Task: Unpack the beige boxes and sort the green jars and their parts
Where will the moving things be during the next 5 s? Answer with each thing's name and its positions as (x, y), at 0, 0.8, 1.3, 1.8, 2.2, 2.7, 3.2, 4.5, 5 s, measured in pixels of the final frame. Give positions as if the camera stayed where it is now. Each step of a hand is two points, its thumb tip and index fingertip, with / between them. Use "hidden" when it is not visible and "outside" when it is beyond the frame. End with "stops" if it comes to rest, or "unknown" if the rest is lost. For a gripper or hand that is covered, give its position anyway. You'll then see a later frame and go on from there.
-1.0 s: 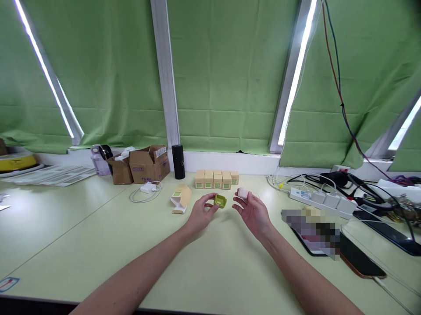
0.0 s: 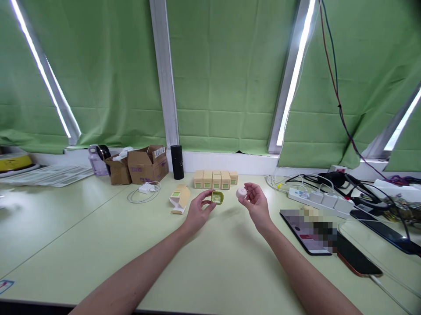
green square jar: (218, 198) (217, 197) (216, 197) (217, 197) (219, 200) (221, 206) stops
left hand: (217, 202)/(215, 191) (215, 201)/(214, 191) (215, 201)/(213, 190) (217, 203)/(214, 191) (216, 196)/(218, 202) (218, 197)/(220, 213) (216, 208)/(219, 201) (218, 207)/(219, 210) (218, 207)/(219, 210)
right hand: (239, 197)/(245, 186) (244, 200)/(236, 190) (243, 201)/(237, 188) (232, 212)/(228, 198) (227, 212)/(224, 195) (223, 211)/(221, 198) stops

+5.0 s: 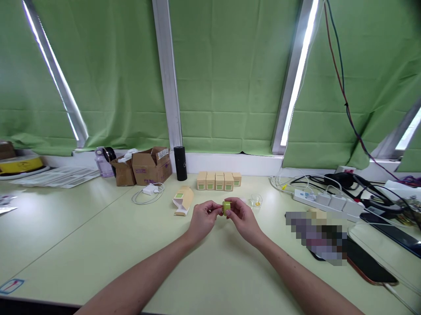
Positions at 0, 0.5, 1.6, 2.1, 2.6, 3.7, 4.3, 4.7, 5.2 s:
green square jar: (226, 207) (229, 205) (226, 209) (227, 211) (227, 209) (227, 207) (220, 201) (215, 197) (212, 192)
left hand: (221, 209)/(223, 212) (224, 212)/(224, 196) (226, 214)/(228, 203) (226, 215)/(230, 205) (226, 215)/(229, 204) (224, 212)/(227, 201) (217, 207)/(218, 196) (213, 202)/(211, 190) (210, 195)/(209, 195)
right hand: (226, 210)/(225, 203) (231, 212)/(231, 196) (234, 208)/(228, 207) (236, 209)/(229, 212) (235, 208)/(230, 212) (233, 210)/(229, 215) (235, 206)/(232, 211) (242, 192)/(240, 195) (231, 202)/(228, 204)

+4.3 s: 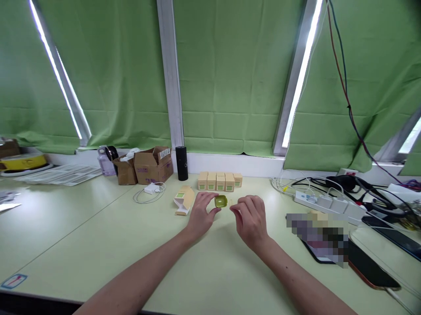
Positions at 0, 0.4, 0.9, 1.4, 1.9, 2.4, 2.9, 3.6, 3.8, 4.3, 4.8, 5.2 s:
green square jar: (221, 201) (216, 197) (214, 192) (212, 193) (209, 191) (211, 196) stops
left hand: (218, 207)/(219, 196) (214, 202)/(213, 190) (211, 196)/(210, 196) (209, 192)/(211, 198) (206, 192)/(207, 198) (207, 200)/(211, 206) (205, 204)/(209, 211) (206, 201)/(208, 203) (207, 199)/(209, 202) (207, 198)/(208, 201) (207, 197)/(209, 201) (209, 197)/(212, 199)
right hand: (236, 207)/(233, 211) (243, 193)/(241, 195) (232, 202)/(229, 205) (232, 219)/(229, 218) (230, 221)/(229, 223) (234, 213)/(231, 212) (233, 205)/(229, 206) (228, 203)/(228, 202) (234, 192)/(233, 189) (242, 184)/(238, 175) (241, 186)/(238, 178) (244, 180)/(244, 169)

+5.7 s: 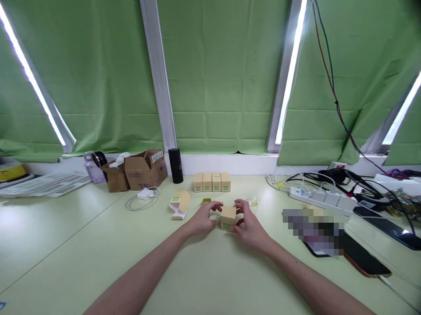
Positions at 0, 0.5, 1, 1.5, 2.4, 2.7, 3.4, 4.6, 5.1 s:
beige box with green label: (228, 218) (230, 219) (228, 219) (229, 218) (228, 208) (228, 214) (232, 219) (227, 216) (227, 214)
left hand: (215, 226)/(223, 207) (216, 221)/(225, 212) (217, 220)/(220, 209) (211, 218)/(215, 206) (226, 216)/(224, 204) (225, 220)/(226, 211) (227, 224)/(230, 220) (225, 225)/(225, 209) (224, 223)/(223, 205)
right hand: (233, 227)/(234, 204) (236, 225)/(240, 221) (240, 219)/(237, 222) (242, 221)/(234, 213) (233, 210)/(234, 201) (235, 216)/(233, 207) (236, 225)/(233, 210) (243, 207)/(245, 198) (252, 211)/(235, 205)

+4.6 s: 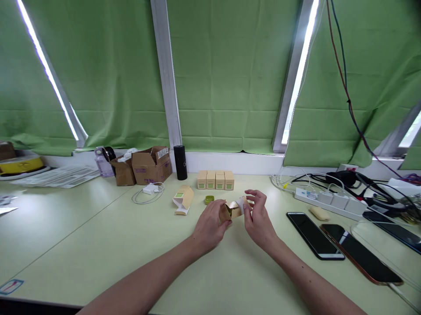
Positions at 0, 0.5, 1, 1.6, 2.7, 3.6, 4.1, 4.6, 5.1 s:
beige box with green label: (230, 212) (229, 210) (229, 210) (229, 208) (228, 206) (230, 212) (228, 208) (222, 195) (216, 198)
green jar in clear wrapper: hidden hidden hidden (228, 207) (230, 206) (234, 207) (236, 205) (247, 204) (239, 217)
left hand: (228, 221)/(227, 205) (226, 219)/(226, 201) (227, 217)/(226, 200) (226, 215)/(227, 198) (225, 215)/(226, 194) (228, 218)/(235, 200) (224, 214)/(231, 195) (218, 206)/(217, 186) (213, 195)/(211, 187)
right hand: (247, 204)/(248, 195) (255, 208)/(238, 201) (243, 212)/(234, 204) (250, 204)/(245, 191) (245, 208)/(236, 200) (238, 209)/(237, 214) (243, 200)/(243, 206) (252, 193)/(252, 199) (240, 208)/(241, 213)

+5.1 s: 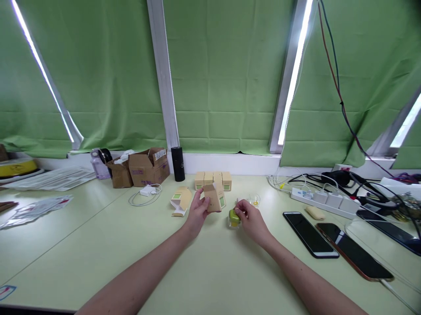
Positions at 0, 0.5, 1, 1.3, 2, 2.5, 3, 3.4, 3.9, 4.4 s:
beige box with green label: (212, 199) (217, 199) (226, 206) (231, 199) (229, 201) stops
left hand: (209, 196)/(208, 189) (209, 195)/(216, 196) (217, 199)/(225, 200) (225, 209)/(222, 194) (227, 212)/(225, 196) (226, 212)/(223, 196) (226, 217)/(224, 198) (227, 222)/(227, 196) (228, 216)/(226, 196) (220, 210)/(223, 196)
right hand: (236, 208)/(237, 214) (234, 209)/(232, 208) (232, 207)/(225, 206) (235, 201)/(231, 201) (232, 204)/(230, 201) (233, 205)/(229, 203) stops

